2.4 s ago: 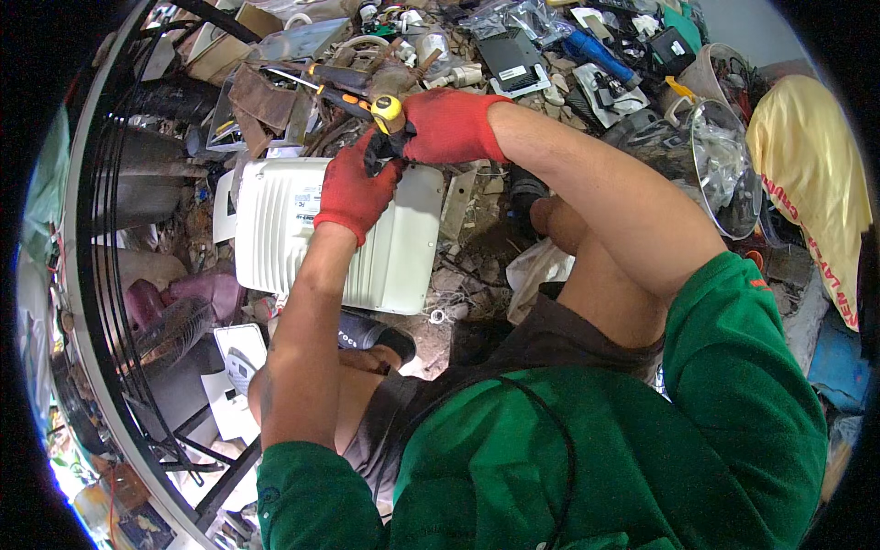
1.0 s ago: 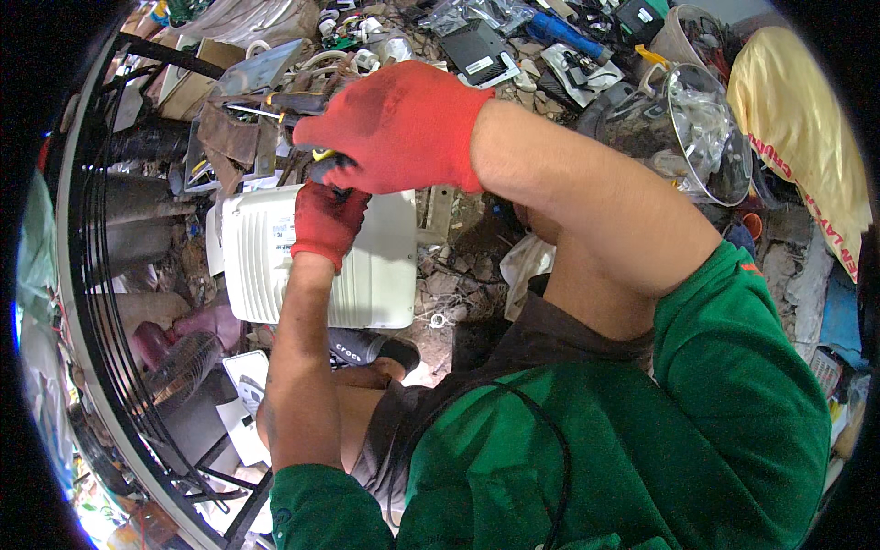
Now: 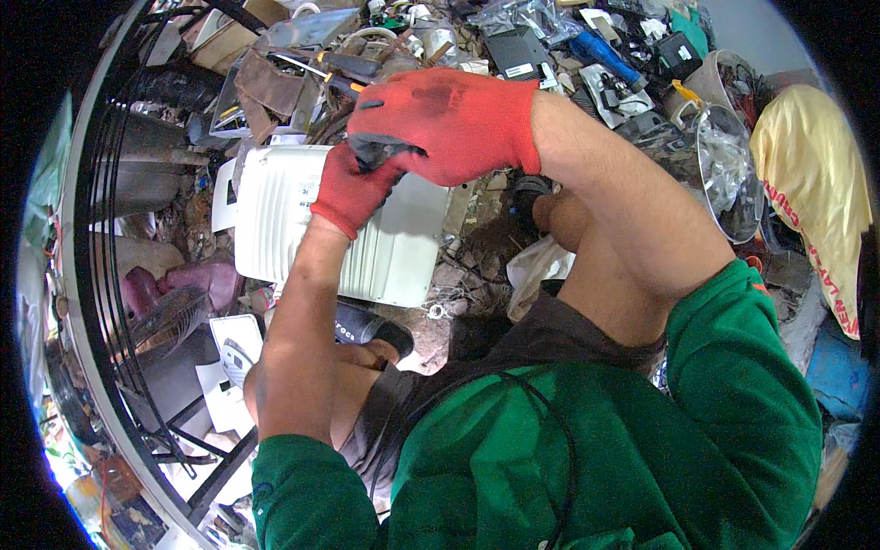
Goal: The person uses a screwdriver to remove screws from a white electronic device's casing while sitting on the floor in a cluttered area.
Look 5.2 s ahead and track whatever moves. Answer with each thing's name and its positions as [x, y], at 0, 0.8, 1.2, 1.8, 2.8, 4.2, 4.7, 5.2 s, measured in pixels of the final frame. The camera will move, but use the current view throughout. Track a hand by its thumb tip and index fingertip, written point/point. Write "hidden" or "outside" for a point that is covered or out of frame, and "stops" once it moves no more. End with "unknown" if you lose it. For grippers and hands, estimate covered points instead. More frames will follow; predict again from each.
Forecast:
yellow and black screwdriver: hidden hidden hidden hidden hidden [386, 91] [389, 104] [395, 106]
left hand: [405, 158]/[395, 152] [410, 145]/[382, 106] [416, 158]/[399, 120] [400, 149]/[387, 108] [402, 145]/[392, 105] [407, 130]/[391, 106] [414, 176]/[400, 141] [414, 172]/[405, 138]
right hand: [401, 157]/[363, 136] [385, 153]/[349, 128] [406, 142]/[369, 132] [391, 149]/[347, 135] [382, 143]/[340, 135] [412, 99]/[365, 73] [409, 122]/[362, 104] [417, 120]/[360, 106]

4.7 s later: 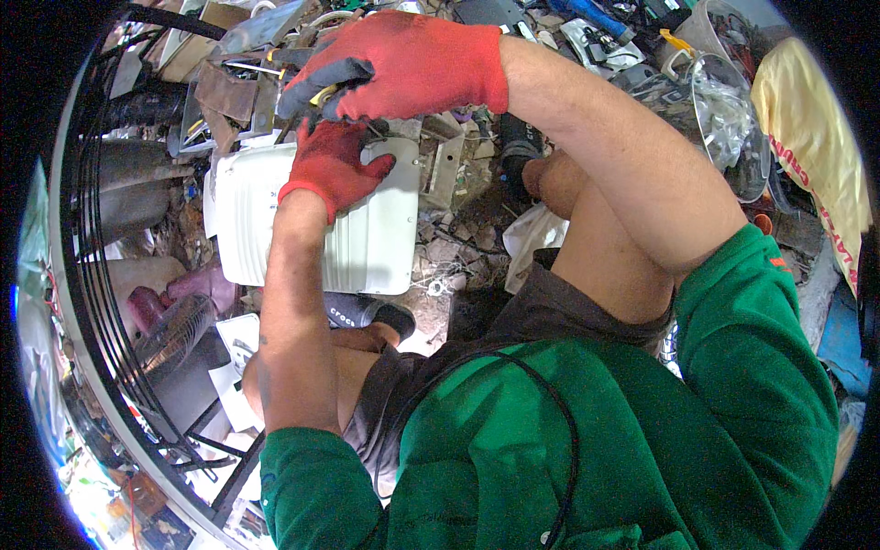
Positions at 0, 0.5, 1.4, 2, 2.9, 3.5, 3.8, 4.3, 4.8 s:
yellow and black screwdriver: [323, 99] [329, 100] [373, 6] [300, 94] [381, 105] [426, 102] [428, 109] [427, 111] [419, 106]
left hand: [383, 160]/[365, 126] [382, 156]/[369, 122] [319, 135]/[301, 116] [158, 123]/[147, 120] [391, 161]/[388, 137] [397, 152]/[400, 127] [395, 151]/[401, 125] [395, 151]/[399, 125] [409, 153]/[403, 133]
right hand: [346, 113]/[297, 105] [354, 109]/[293, 108] [374, 18]/outside [317, 100]/[266, 70] [401, 119]/[344, 85] [450, 110]/[404, 52] [450, 119]/[401, 71] [452, 118]/[410, 62] [446, 141]/[388, 90]

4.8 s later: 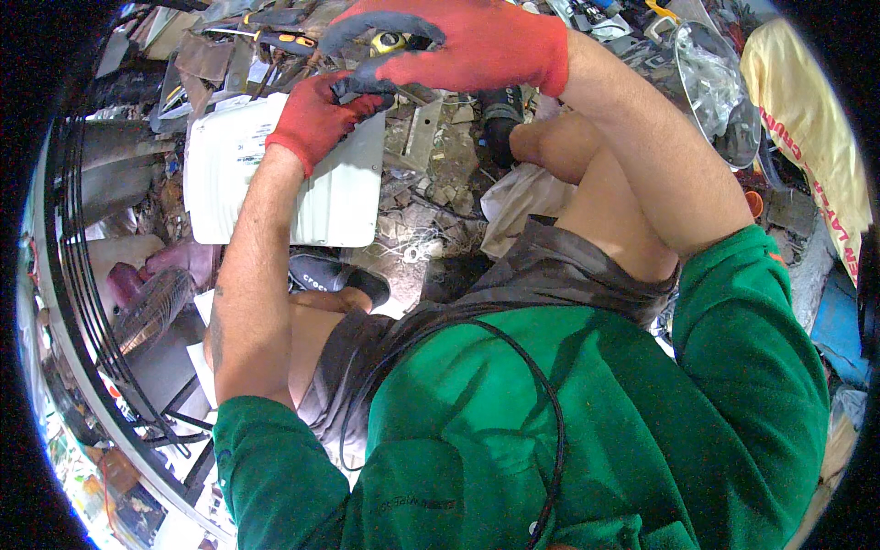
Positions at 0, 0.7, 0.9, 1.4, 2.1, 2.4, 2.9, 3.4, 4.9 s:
yellow and black screwdriver: [384, 49] [371, 67] [373, 69] [410, 47] [421, 7] outside [411, 6] outside [431, 164]
left hand: [376, 102]/[372, 84] [363, 121]/[362, 100] [363, 116]/[361, 105] [368, 115]/[375, 88] [378, 111]/[384, 93] [390, 119]/[378, 88] [386, 110]/[380, 103] [279, 68]/[258, 67] [391, 177]/[327, 133]
right hand: [402, 69]/[346, 25] [409, 73]/[355, 58] [408, 76]/[354, 63] [447, 46]/[395, 30] outside outside outside outside [464, 178]/[440, 129]

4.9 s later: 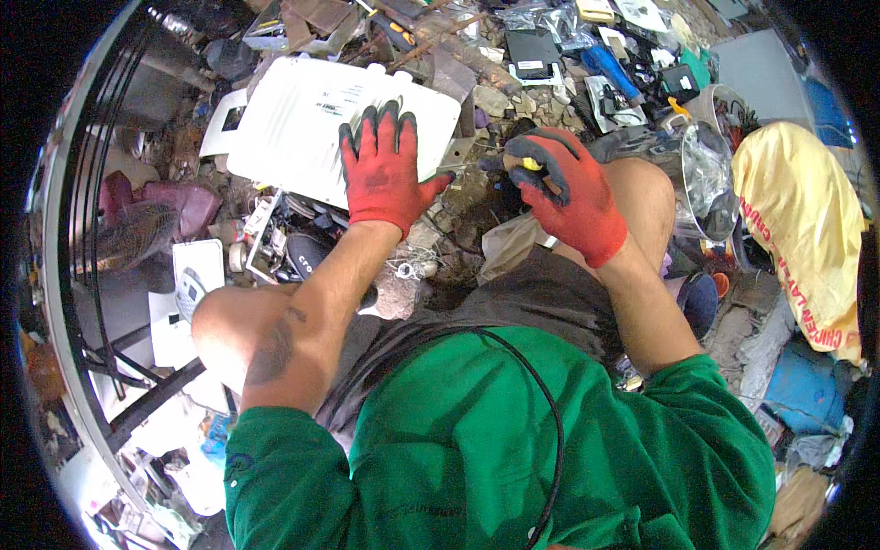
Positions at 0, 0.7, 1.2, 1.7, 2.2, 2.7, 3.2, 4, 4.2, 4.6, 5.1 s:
yellow and black screwdriver: [506, 164] [499, 156] [478, 150] [413, 117] [409, 132] [407, 133] [404, 134] [422, 123] [427, 124] [433, 114] [438, 118]
left hand: [442, 176]/[407, 117] [437, 174]/[409, 119] [433, 171]/[417, 119] [414, 155]/[411, 135] [409, 158]/[404, 131] [416, 161]/[405, 132] [410, 157]/[399, 122] [430, 173]/[410, 122] stops
right hand: [526, 183]/[524, 139] [514, 177]/[510, 132] [495, 168]/[490, 126] [435, 129]/[417, 94] [446, 154]/[417, 126] [437, 157]/[411, 118] [443, 149]/[415, 121] [442, 143]/[396, 111] [443, 142]/[397, 106] [448, 133]/[403, 98] [450, 135]/[410, 106]

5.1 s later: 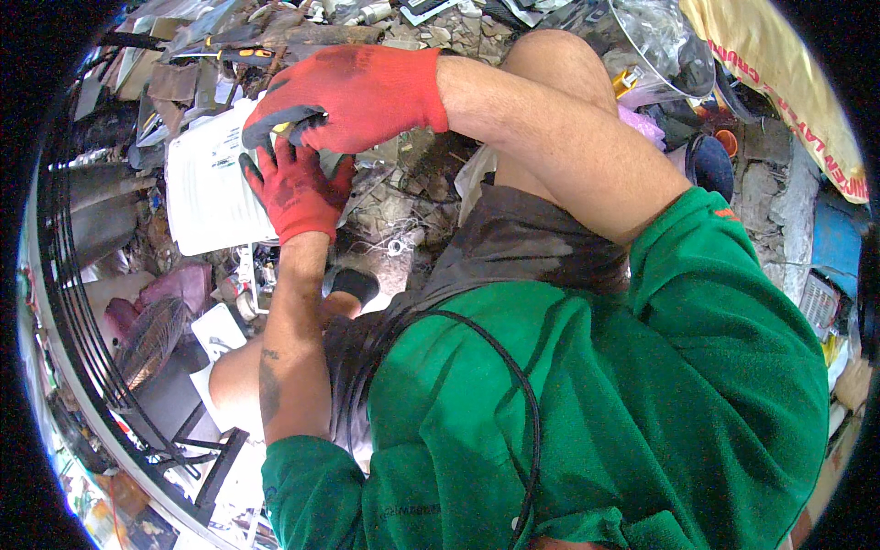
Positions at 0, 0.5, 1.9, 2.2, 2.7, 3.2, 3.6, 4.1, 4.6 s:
yellow and black screwdriver: [282, 129] [291, 145] [273, 142] [264, 150] [265, 151] [270, 142] stops
left hand: [349, 160]/[304, 125] [329, 169]/[303, 137] [323, 154]/[296, 133] [311, 155]/[277, 133] [317, 156]/[279, 130] [318, 160]/[296, 140] stops
right hand: [301, 137]/[252, 137] [308, 149]/[260, 165] [290, 166]/[242, 148] [288, 168]/[232, 153] [292, 162]/[235, 156] [294, 147]/[238, 144] [296, 150]/[246, 142] [287, 161]/[241, 143] [296, 155]/[248, 143]

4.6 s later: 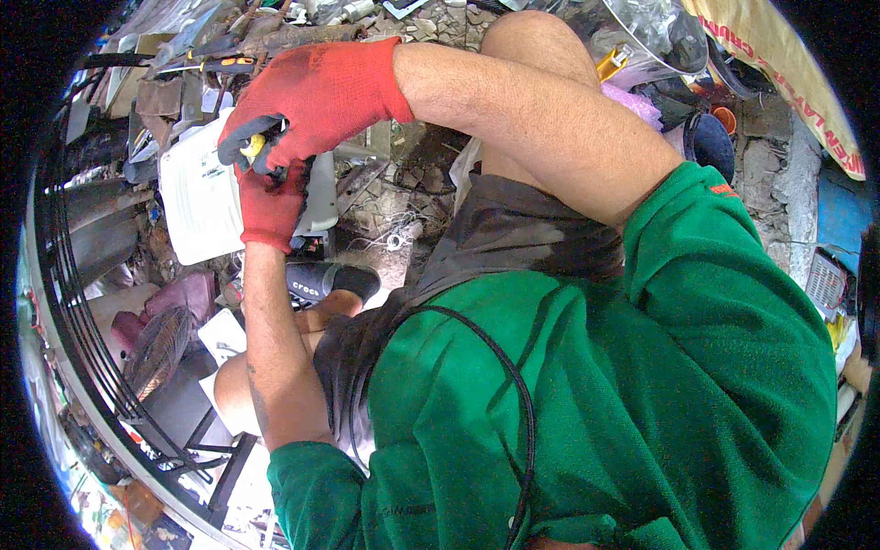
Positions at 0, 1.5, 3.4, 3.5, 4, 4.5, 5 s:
yellow and black screwdriver: [256, 148] [253, 149] [225, 127] [178, 123] [169, 65] [190, 44] [189, 78]
left hand: [300, 161]/[281, 147] [301, 164]/[278, 142] [275, 151]/[262, 155] [239, 143]/[229, 151] [214, 110]/[214, 95] [268, 145]/[210, 114] [236, 137]/[224, 118]
right hand: [276, 161]/[230, 153] [264, 166]/[219, 161] [225, 151]/[180, 139] [183, 149]/[135, 131] [182, 74]/[153, 56] [203, 51]/[175, 36] [201, 83]/[174, 66]

